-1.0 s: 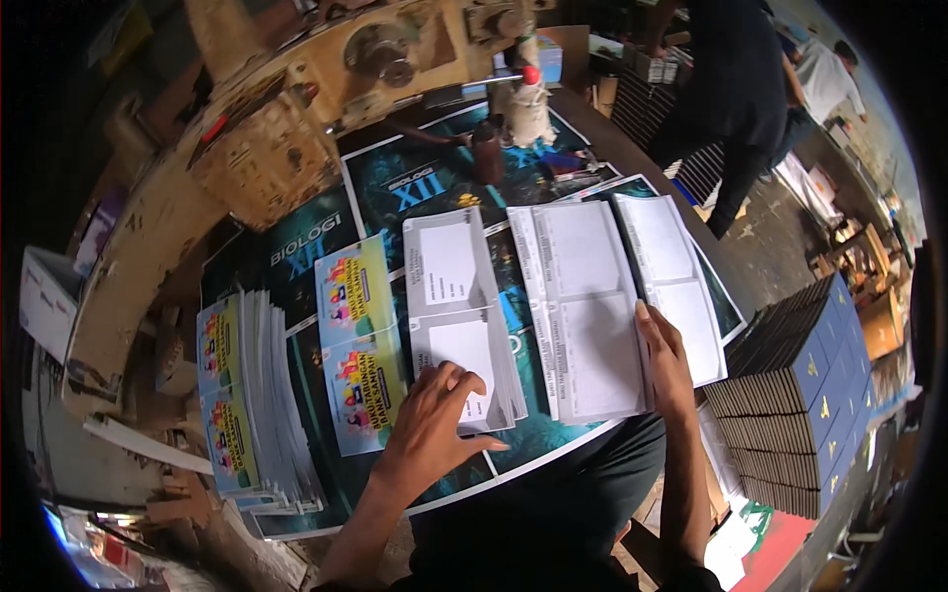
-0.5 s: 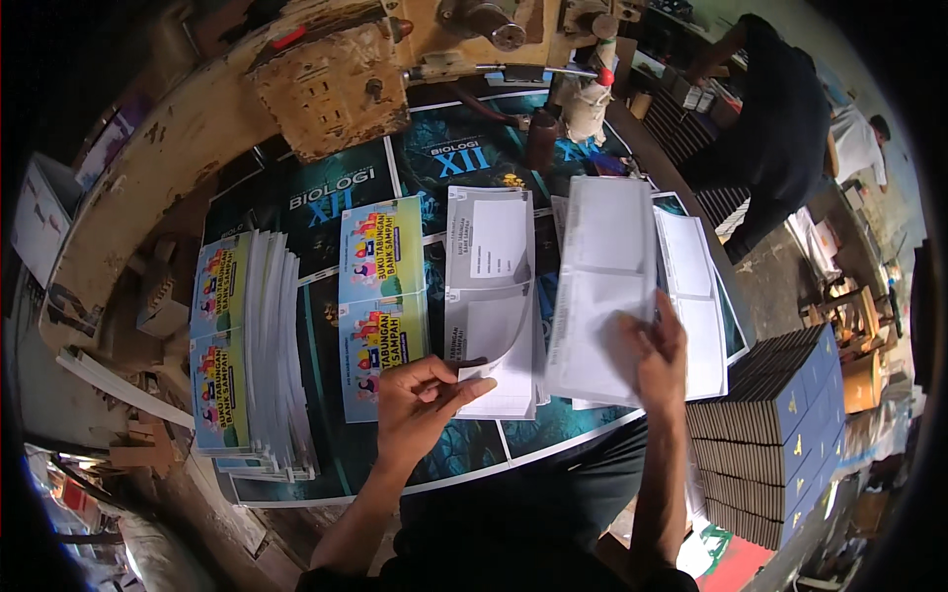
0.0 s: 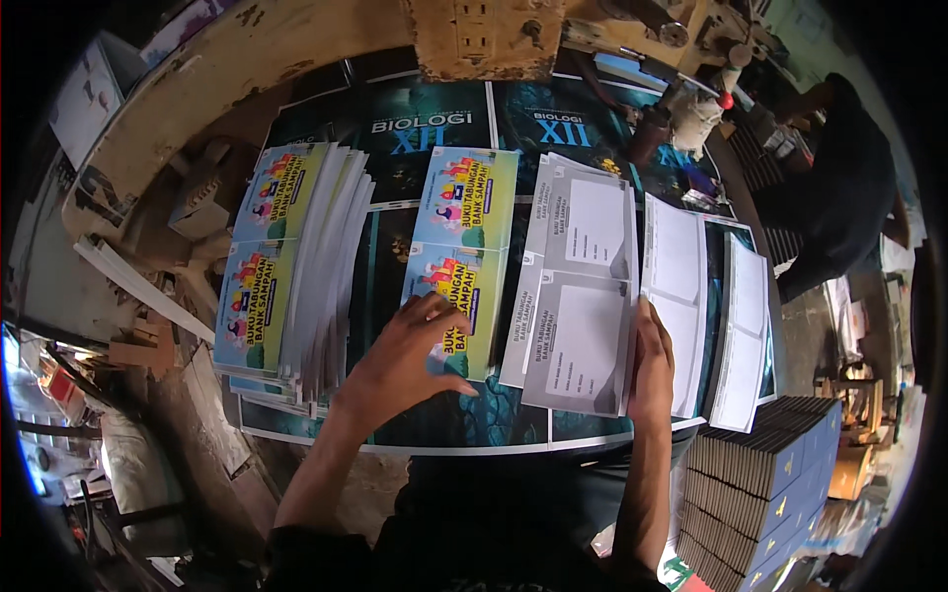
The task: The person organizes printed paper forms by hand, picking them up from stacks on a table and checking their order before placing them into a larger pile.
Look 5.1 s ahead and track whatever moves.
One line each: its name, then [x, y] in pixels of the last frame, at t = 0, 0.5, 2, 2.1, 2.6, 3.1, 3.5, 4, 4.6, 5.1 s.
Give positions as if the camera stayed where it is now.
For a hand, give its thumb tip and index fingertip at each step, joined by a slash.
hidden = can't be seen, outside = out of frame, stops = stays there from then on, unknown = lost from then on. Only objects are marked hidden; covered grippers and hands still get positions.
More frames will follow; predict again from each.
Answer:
gathered set of printed forms: [585, 290] [498, 266] hidden hidden hidden hidden hidden hidden hidden hidden
gathered set of printed forms: [742, 333] [742, 333] [745, 359] [756, 372] [748, 356] [667, 302] [672, 315] [595, 285] [595, 288] [455, 263]
colourful cover sheet: [461, 255] [452, 237] [252, 245] [252, 245] [252, 245] [252, 245] [252, 245] [252, 245] [252, 245] hidden
left hand: [471, 375]/[465, 332] [400, 329]/[388, 339] [667, 411]/[679, 380] [667, 407]/[677, 377] [667, 406]/[673, 386] [663, 410]/[672, 404] [564, 386]/[566, 352] [559, 371]/[547, 367] [436, 347]/[425, 345] [422, 333]/[405, 306]
right hand: [634, 316]/[636, 303] [517, 298]/[548, 261] [760, 396]/[769, 398] [772, 411]/[780, 404] [768, 398]/[778, 386] [707, 361]/[722, 334] [722, 338]/[714, 337] [629, 334]/[654, 293] [611, 316]/[634, 286] [466, 305]/[490, 259]

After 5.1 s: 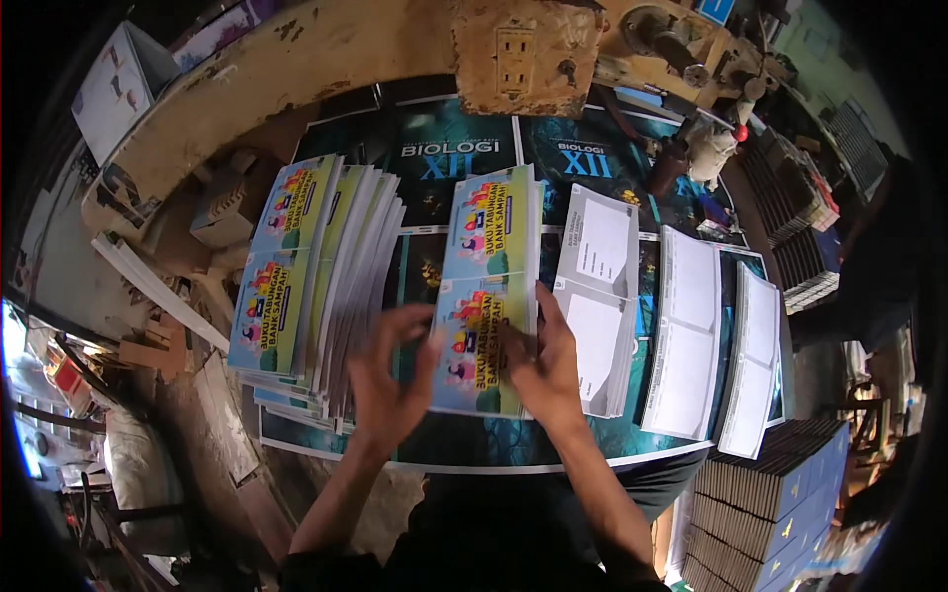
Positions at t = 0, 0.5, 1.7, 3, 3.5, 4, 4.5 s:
gathered set of printed forms: [751, 360] [751, 360] [766, 400] [690, 321] [611, 311] [544, 290] [459, 266]
colourful cover sheet: [483, 284] [309, 265] stops
colourful cover sheet: hidden [489, 279] [489, 279] [489, 279] [489, 279] [482, 267] [439, 258]
left hand: [457, 353]/[441, 326] [240, 277]/[228, 256] [683, 424]/[685, 411] [576, 376]/[558, 377] [509, 396]/[500, 365] [439, 363]/[426, 375] [399, 312]/[387, 279]
right hand: [499, 329]/[522, 286] [624, 359]/[630, 331] [780, 427]/[785, 418] [709, 352]/[728, 333] [656, 327]/[660, 317] [568, 324]/[590, 286] [480, 350]/[508, 288]

